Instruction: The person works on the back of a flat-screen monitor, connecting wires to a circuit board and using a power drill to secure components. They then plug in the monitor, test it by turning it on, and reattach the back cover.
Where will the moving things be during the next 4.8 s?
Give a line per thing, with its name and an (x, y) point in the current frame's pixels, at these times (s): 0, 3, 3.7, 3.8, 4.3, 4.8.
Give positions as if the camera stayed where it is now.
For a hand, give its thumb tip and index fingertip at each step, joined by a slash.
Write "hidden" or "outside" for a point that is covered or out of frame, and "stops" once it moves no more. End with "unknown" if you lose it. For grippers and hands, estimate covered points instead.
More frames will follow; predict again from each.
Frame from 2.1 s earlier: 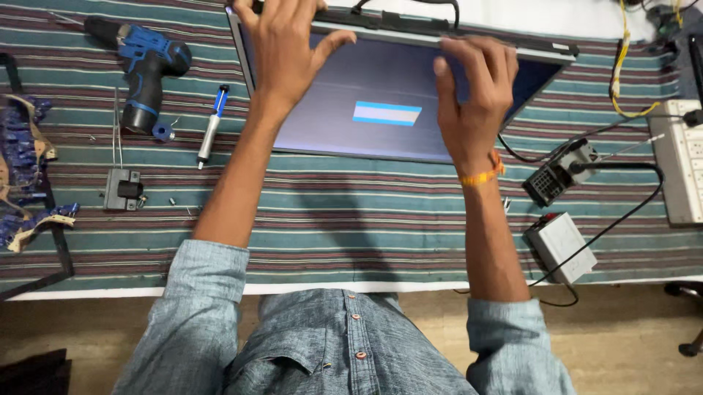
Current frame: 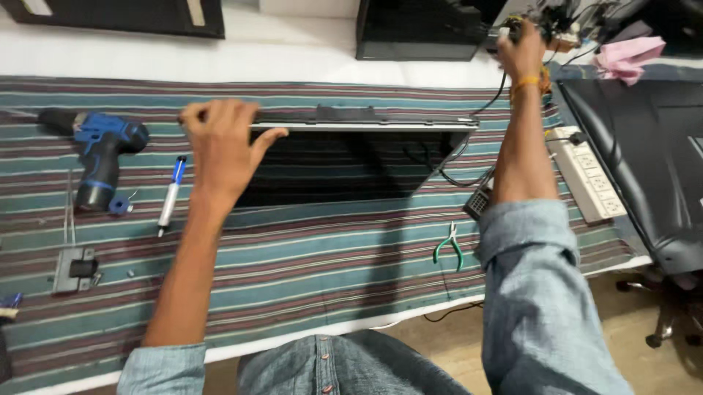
flat-screen monitor: (335, 157) (305, 205) (293, 215) stops
black monitor bezel frame: (3, 357) outside outside outside outside (307, 122)
black power cable: (467, 137) (432, 124) stops
left hand: (285, 134)/(251, 108) outside outside outside outside (356, 142)/(335, 121)
right hand: (499, 16)/outside (411, 184)/(408, 191) (379, 187)/(376, 191) (375, 193)/(371, 194) (352, 190)/(348, 189) (303, 199)/(305, 179)

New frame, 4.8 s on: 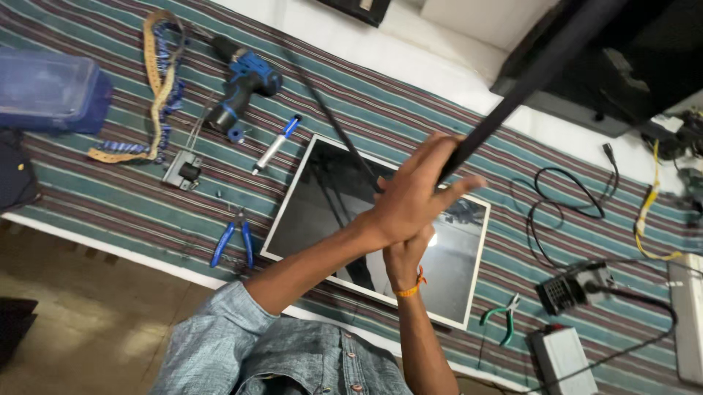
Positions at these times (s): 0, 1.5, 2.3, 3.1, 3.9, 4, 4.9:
flat-screen monitor: (376, 228) (377, 226) (377, 225) (372, 227) (422, 185) (420, 192) (435, 185)
black monitor bezel frame: (428, 137) (377, 226) (377, 225) (372, 226) (419, 191) (418, 197) (433, 190)
left hand: (481, 182)/(465, 150) (271, 227)/(265, 211) (268, 225)/(264, 214) (268, 204)/(264, 220) (293, 96)/(301, 109) (281, 119)/(300, 120) (440, 156)/(402, 159)
right hand: (388, 207)/(398, 189) (464, 312)/(474, 311) (467, 311)/(471, 306) (477, 287)/(470, 309) (587, 244)/(596, 235) (598, 284)/(576, 250) (463, 172)/(471, 186)

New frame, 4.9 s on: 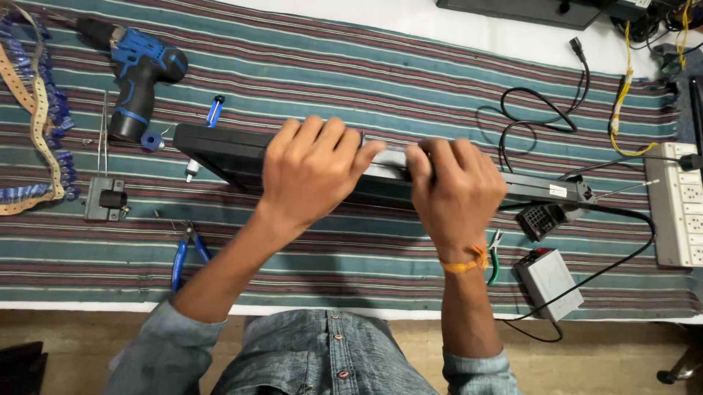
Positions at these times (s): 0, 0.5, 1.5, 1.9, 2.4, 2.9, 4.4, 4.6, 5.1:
flat-screen monitor: (384, 176) (373, 159) (368, 174) (407, 100) (397, 101) (380, 97) (359, 154) (357, 170) (363, 157)
black monitor bezel frame: (384, 179) (373, 159) (367, 150) (413, 64) (397, 74) (380, 74) hidden hidden hidden
left hand: (382, 140)/(341, 150) (252, 90)/(237, 111) (219, 137)/(242, 135) (300, 33)/outside (366, 89)/(361, 55) (269, 71)/(229, 30) (244, 124)/(241, 151) (264, 154)/(257, 176) (255, 198)/(234, 185)
right hand: (416, 148)/(428, 160) (533, 147)/(518, 147) (556, 199)/(502, 190) (595, 107)/(595, 93) (416, 98)/(434, 69) (502, 125)/(531, 103) (474, 162)/(460, 182) (461, 170)/(464, 194) (454, 171)/(475, 169)

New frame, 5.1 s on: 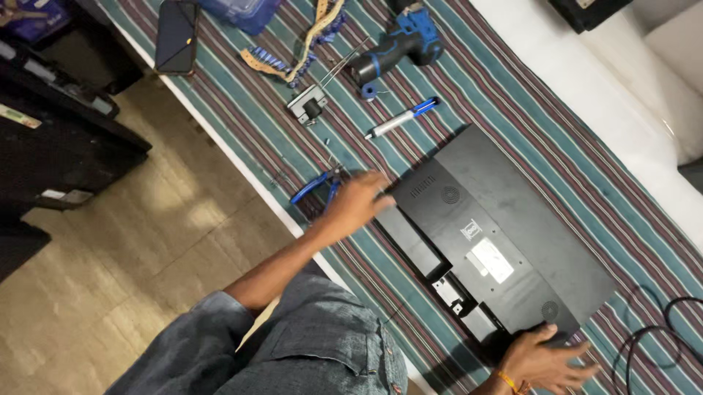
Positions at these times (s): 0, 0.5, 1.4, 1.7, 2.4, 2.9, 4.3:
flat-screen monitor: (492, 244) (481, 256) stops
black monitor stand bracket: (309, 105) (302, 102) (429, 304) (421, 299) (428, 313) (442, 304) (444, 308)
left hand: (389, 200)/(382, 177) (315, 108)/(302, 90) (412, 291)/(425, 277) (405, 297)/(413, 283) (410, 306)/(422, 297) (410, 291)/(415, 281) (409, 302)/(431, 291)
right hand: (560, 328)/(582, 344) (510, 293)/(514, 289) (421, 319)/(431, 312) (411, 318)/(428, 309) (405, 330)/(418, 322) (414, 313)/(435, 308) (422, 320)/(438, 314)

